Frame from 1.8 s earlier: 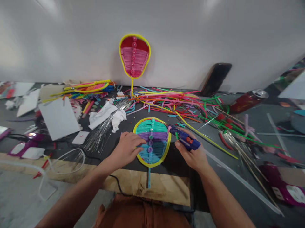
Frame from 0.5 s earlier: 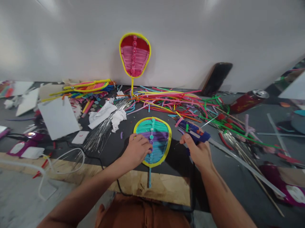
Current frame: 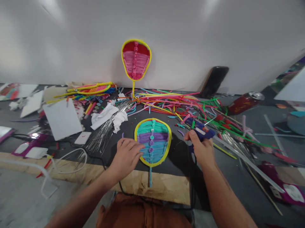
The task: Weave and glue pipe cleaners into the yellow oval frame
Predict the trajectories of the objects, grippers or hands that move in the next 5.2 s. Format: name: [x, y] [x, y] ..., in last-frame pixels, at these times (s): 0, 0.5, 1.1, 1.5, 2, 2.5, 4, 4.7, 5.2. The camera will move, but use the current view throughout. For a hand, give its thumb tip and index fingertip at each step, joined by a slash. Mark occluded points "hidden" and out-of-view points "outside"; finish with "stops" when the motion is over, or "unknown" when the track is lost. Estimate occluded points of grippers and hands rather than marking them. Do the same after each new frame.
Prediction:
blue hot glue gun: [199, 131] [203, 129] [213, 150] [211, 150] [213, 152] stops
teal and purple woven fan with yellow oval frame: [152, 142] [152, 142] [152, 142] [151, 142] [151, 139] [151, 137] [150, 138] [149, 129] [168, 124]
left hand: [143, 153]/[146, 150] [153, 193]/[155, 183] [154, 170]/[155, 160] [152, 174]/[147, 171] [142, 168]/[140, 174] [137, 167]/[136, 171] [138, 163]/[133, 170] [144, 171]/[144, 171] [153, 159]/[155, 141]
right hand: [190, 129]/[187, 139] [194, 132]/[198, 123] [208, 153]/[220, 139] [209, 153]/[219, 141] [178, 155]/[173, 144] [144, 167]/[142, 145] [207, 126]/[204, 128] [186, 129]/[187, 121] [181, 134]/[176, 130]

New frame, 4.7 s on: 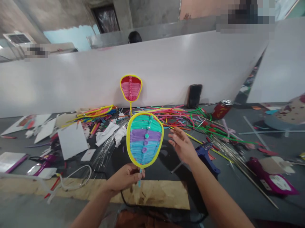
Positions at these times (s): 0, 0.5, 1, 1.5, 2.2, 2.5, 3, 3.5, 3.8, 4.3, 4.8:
teal and purple woven fan with yellow oval frame: [145, 139] [160, 133] [158, 135] [157, 136] [157, 137] [156, 139] [140, 142] [144, 149] [146, 149] [147, 151] [147, 151]
left hand: [142, 175]/[144, 177] [149, 162]/[151, 148] [153, 147]/[146, 135] [153, 147]/[146, 135] [153, 148]/[147, 137] [151, 147]/[147, 137] [131, 141]/[133, 139] [136, 150]/[139, 147] [137, 152]/[138, 151] [125, 151]/[124, 159] [135, 175]/[140, 170]
right hand: [174, 135]/[175, 129] [169, 139]/[166, 136] [166, 138]/[163, 135] [165, 140]/[162, 135] [165, 139]/[162, 135] [165, 140]/[162, 136] [159, 146]/[156, 145] [173, 137]/[169, 137] [182, 135]/[177, 135] [199, 118]/[196, 119] [199, 119]/[198, 118]

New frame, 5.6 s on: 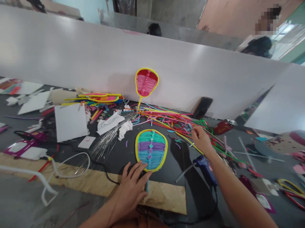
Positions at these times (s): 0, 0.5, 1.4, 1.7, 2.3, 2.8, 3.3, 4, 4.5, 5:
short purple pipe cleaner piece: hidden hidden hidden hidden hidden [147, 99] [168, 116] [168, 147] [171, 148] [169, 151]
left hand: [142, 188]/[152, 173] [135, 176]/[143, 166] [133, 169]/[137, 168] [132, 170]/[137, 169] [131, 171]/[138, 170] [131, 171]/[138, 169] [141, 180]/[143, 179] [167, 143]/[167, 146] [163, 143]/[163, 145] [166, 150]/[165, 155]
right hand: [192, 131]/[190, 131] [153, 120]/[149, 120] unknown

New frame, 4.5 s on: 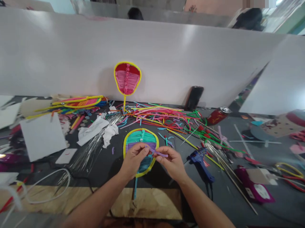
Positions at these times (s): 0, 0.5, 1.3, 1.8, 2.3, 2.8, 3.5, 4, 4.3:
left hand: [149, 148]/[150, 150] [153, 155]/[153, 161] [153, 156]/[154, 160] [153, 153]/[152, 153] [155, 158]/[151, 161] [155, 155]/[154, 157] [154, 156]/[150, 160] [156, 155]/[153, 160] [153, 159]/[151, 164]
right hand: [157, 157]/[157, 151] [159, 152]/[157, 156] [157, 155]/[154, 158] [158, 153]/[156, 153] [156, 155]/[154, 160] [158, 153]/[156, 157] [156, 156]/[154, 160] [156, 154]/[155, 157] [154, 157]/[155, 160]

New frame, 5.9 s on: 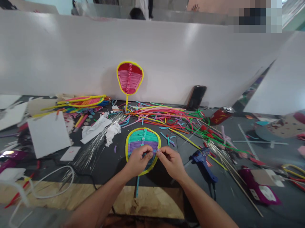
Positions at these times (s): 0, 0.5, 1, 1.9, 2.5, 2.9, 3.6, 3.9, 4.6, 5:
short purple pipe cleaner piece: [156, 151] [157, 152] [155, 152] [155, 151] [155, 154] [156, 153] [155, 153] [155, 155] [156, 158] [155, 152]

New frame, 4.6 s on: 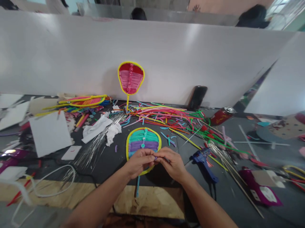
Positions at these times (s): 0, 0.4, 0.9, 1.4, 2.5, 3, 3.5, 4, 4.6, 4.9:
short purple pipe cleaner piece: [156, 158] [156, 152] [157, 152] [156, 152] [157, 152] [157, 151] [157, 151] [157, 152] [160, 155] [140, 151]
left hand: [157, 157]/[155, 159] [156, 151]/[154, 155] [156, 153]/[156, 157] [156, 151]/[154, 157] [155, 150]/[154, 156] [154, 151]/[153, 157] [155, 151]/[155, 157] [154, 150]/[155, 157] [157, 154]/[157, 158] [141, 151]/[141, 152]
right hand: [157, 158]/[152, 156] [161, 152]/[158, 151] [158, 153]/[158, 157] [158, 153]/[157, 156] [157, 152]/[156, 153] [157, 152]/[157, 156] [158, 150]/[158, 156] [159, 151]/[159, 156] [161, 157]/[160, 159] [174, 156]/[170, 150]

